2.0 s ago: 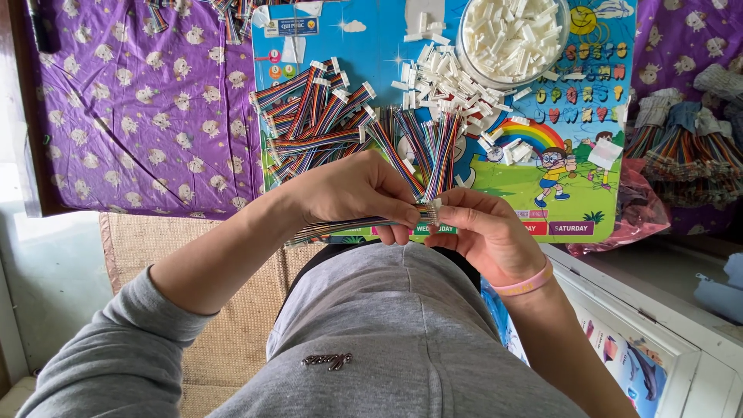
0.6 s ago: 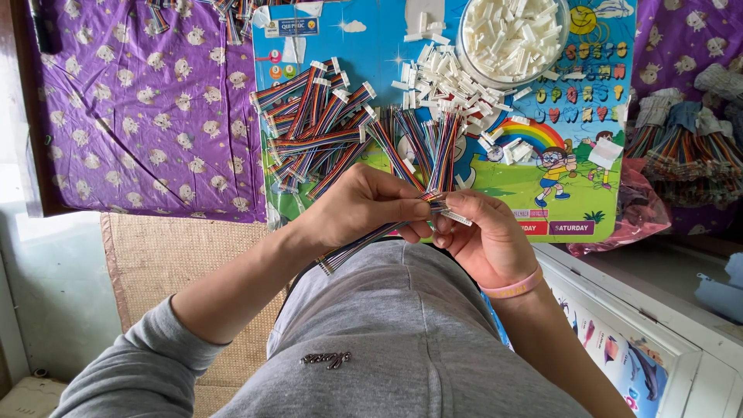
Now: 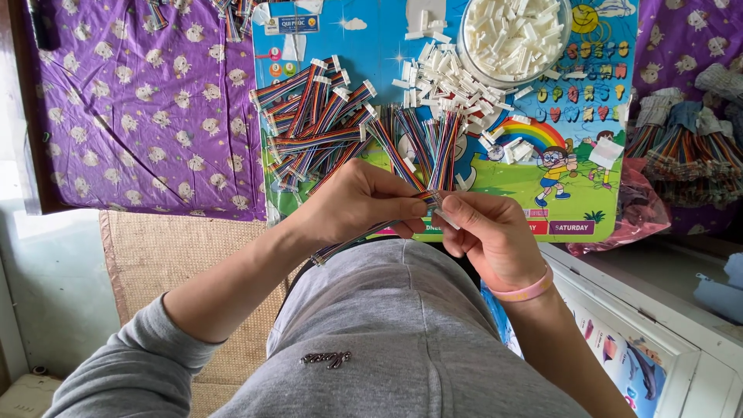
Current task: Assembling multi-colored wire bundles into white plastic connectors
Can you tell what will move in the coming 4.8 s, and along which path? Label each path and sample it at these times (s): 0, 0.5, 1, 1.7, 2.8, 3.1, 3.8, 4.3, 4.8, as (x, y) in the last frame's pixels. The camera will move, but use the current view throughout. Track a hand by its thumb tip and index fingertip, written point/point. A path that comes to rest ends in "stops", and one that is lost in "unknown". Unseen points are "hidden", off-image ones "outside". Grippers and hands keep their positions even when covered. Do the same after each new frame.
multi-colored wire bundle: (374, 230) (360, 234) (360, 233) (358, 232) (357, 232) (358, 227) (359, 215) (360, 204) (358, 192)
white plastic connector: (448, 218) (433, 219) (435, 224) (432, 221) (429, 211) (428, 206) (428, 199) stops
left hand: (425, 213)/(428, 217) (417, 236)/(420, 233) (418, 237)/(424, 235) (415, 230)/(421, 232) (415, 226)/(414, 235) (418, 216)/(421, 233) (423, 203)/(413, 227) (414, 200)/(401, 207) (413, 201)/(398, 202)
right hand: (446, 202)/(435, 199) (441, 219)/(434, 213) (443, 227)/(433, 219) (437, 222)/(435, 217) (427, 216)/(430, 211) (428, 210)/(430, 204) (427, 209)/(430, 204) (427, 197)/(429, 191) (434, 197)/(429, 192)

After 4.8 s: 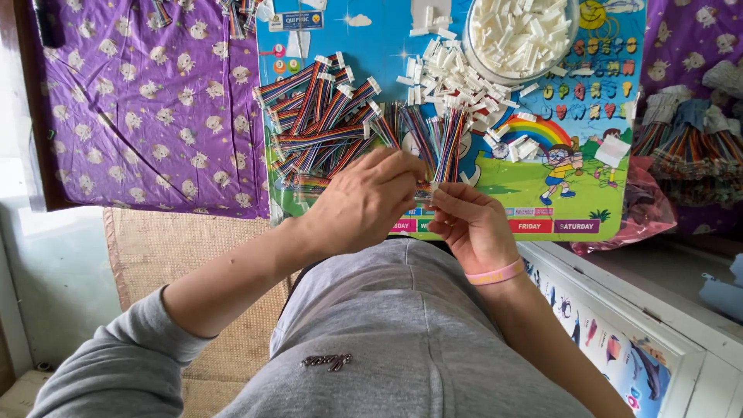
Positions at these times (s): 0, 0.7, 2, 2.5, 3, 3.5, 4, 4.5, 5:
multi-colored wire bundle: (362, 190) (327, 144) (318, 131) stops
multi-colored wire bundle: hidden hidden hidden hidden (450, 173) (450, 160) (436, 146) (421, 148) (416, 158)
white plastic connector: (432, 195) hidden (359, 121) stops
left hand: (418, 199)/(403, 200) (350, 145)/(346, 141) (413, 165)/(396, 167) (424, 198)/(391, 197) (446, 191)/(426, 196) (446, 179)/(444, 188) (465, 168)/(462, 186) (440, 153)/(443, 160) (417, 85)/(430, 91)
right hand: (438, 195)/(434, 190) (460, 177)/(458, 173) (423, 72)/(430, 70) (486, 108)/(485, 109) (463, 184)/(461, 211) (469, 200)/(481, 217) (445, 208)/(443, 219) (442, 206)/(444, 218) (428, 224)/(422, 229)

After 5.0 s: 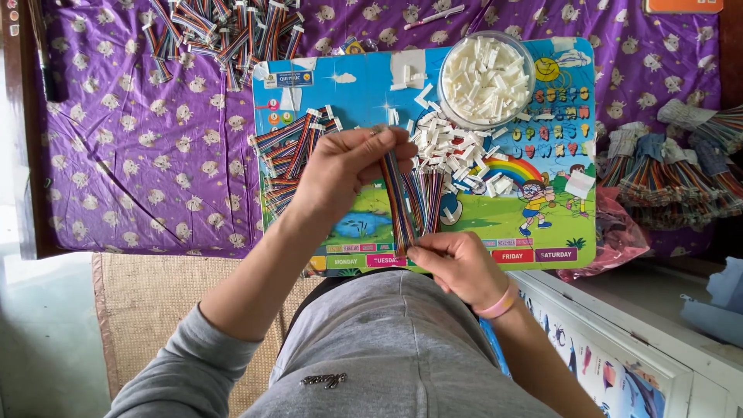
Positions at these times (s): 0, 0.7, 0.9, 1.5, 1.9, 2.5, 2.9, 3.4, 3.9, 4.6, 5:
multi-colored wire bundle: (397, 195) (393, 234) (390, 232) (380, 227) (363, 220) (367, 244) (353, 235) (351, 235) (347, 239) (349, 245) (351, 247)
left hand: (394, 134)/(406, 139) (434, 202)/(427, 220) (434, 204)/(428, 222) (418, 197)/(424, 209) (392, 188)/(399, 198) (413, 236)/(417, 242) (408, 234)/(406, 239) (406, 234)/(407, 240) (403, 234)/(407, 238) (405, 239)/(407, 247) (409, 239)/(404, 251)
right hand: (412, 254)/(407, 260) (438, 173)/(429, 184) (430, 175)/(427, 182) (428, 161)/(423, 194) (435, 196)/(420, 184) (421, 217)/(412, 210) (433, 223)/(423, 213) (430, 225)/(421, 214) (425, 225)/(418, 222) (420, 237)/(418, 233) (417, 235)/(417, 232)

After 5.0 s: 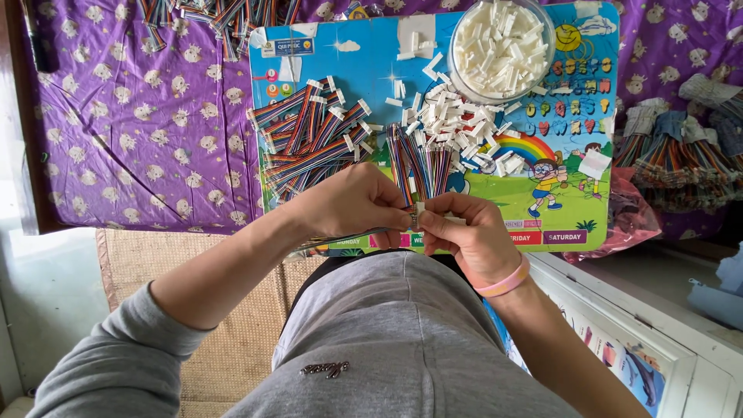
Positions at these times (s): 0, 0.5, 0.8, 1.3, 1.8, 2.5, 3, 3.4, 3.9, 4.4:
multi-colored wire bundle: (351, 230) (359, 237) (360, 238) (355, 226) (353, 230) (353, 231) (350, 227) (306, 160) (286, 136) (286, 136)
white plastic connector: (420, 210) (423, 222) (424, 219) (418, 213) (414, 215) (410, 217) (409, 218) (370, 172) (324, 119) (324, 119)
left hand: (412, 222)/(406, 235) (406, 222)/(404, 237) (409, 215)/(412, 239) (406, 213)/(405, 229) (406, 215)/(404, 236) (395, 209)/(392, 225) (398, 214)/(391, 226) (356, 155)/(351, 137) (406, 210)/(396, 232) (407, 197)/(413, 206)
right hand: (421, 218)/(420, 215) (420, 225)/(422, 220) (425, 222)/(423, 218) (419, 218)/(418, 213) (413, 221)/(414, 217) (411, 220)/(410, 217) (408, 218)/(407, 214) (446, 196)/(443, 217) (409, 220)/(425, 219) (420, 200)/(430, 222)

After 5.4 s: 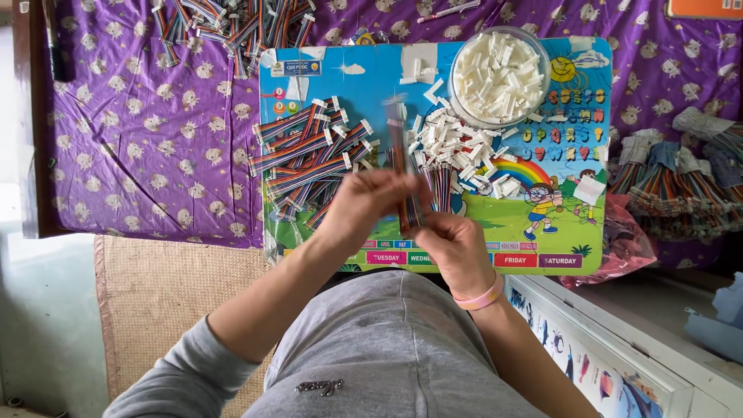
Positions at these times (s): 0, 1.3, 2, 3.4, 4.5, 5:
multi-colored wire bundle: (404, 168) (381, 233) (354, 208) (341, 243) (348, 243) (345, 251)
small bunch of white plastic connectors: hidden hidden (441, 210) hidden (458, 234) hidden
left hand: (416, 179)/(422, 188) (422, 210)/(423, 225) (393, 187)/(403, 195) (403, 242)/(403, 249) (404, 236)/(408, 248) (393, 247)/(396, 263)
right hand: (409, 230)/(415, 247) (419, 178)/(416, 188) (435, 200)/(421, 180) (427, 240)/(416, 222) (417, 232)/(417, 223) (406, 243)/(406, 235)

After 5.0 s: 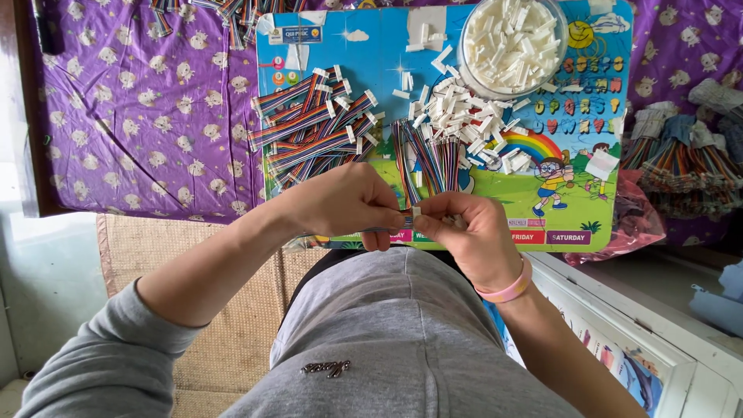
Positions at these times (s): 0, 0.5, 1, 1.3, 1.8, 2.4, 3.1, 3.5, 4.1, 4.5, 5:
multi-colored wire bundle: (351, 226) (351, 208) (307, 146) (316, 146) stops
multi-colored wire bundle: hidden hidden (447, 182) (448, 180) (431, 150) (414, 150) (397, 217) (396, 226) (386, 223) (385, 210) (365, 215)
white plastic connector: (416, 215) (418, 205) (366, 138) (338, 103) stops
left hand: (399, 223)/(401, 240) (403, 205)/(402, 217) (350, 138)/(347, 121) (388, 173)/(393, 152) (428, 180)/(425, 189) (426, 127)/(433, 142) (431, 191)/(429, 202) (433, 195)/(432, 205) (428, 191)/(428, 201) (424, 178)/(426, 192) (407, 196)/(410, 205)
right hand: (411, 220)/(412, 211) (415, 207)/(419, 199) (448, 203)/(466, 212) (441, 216)/(459, 222) (453, 196)/(441, 224) (420, 222)/(431, 244) (442, 158)/(435, 177) (449, 157)/(455, 215) (442, 158)/(447, 211) (440, 154)/(437, 199) (439, 195)/(426, 175)

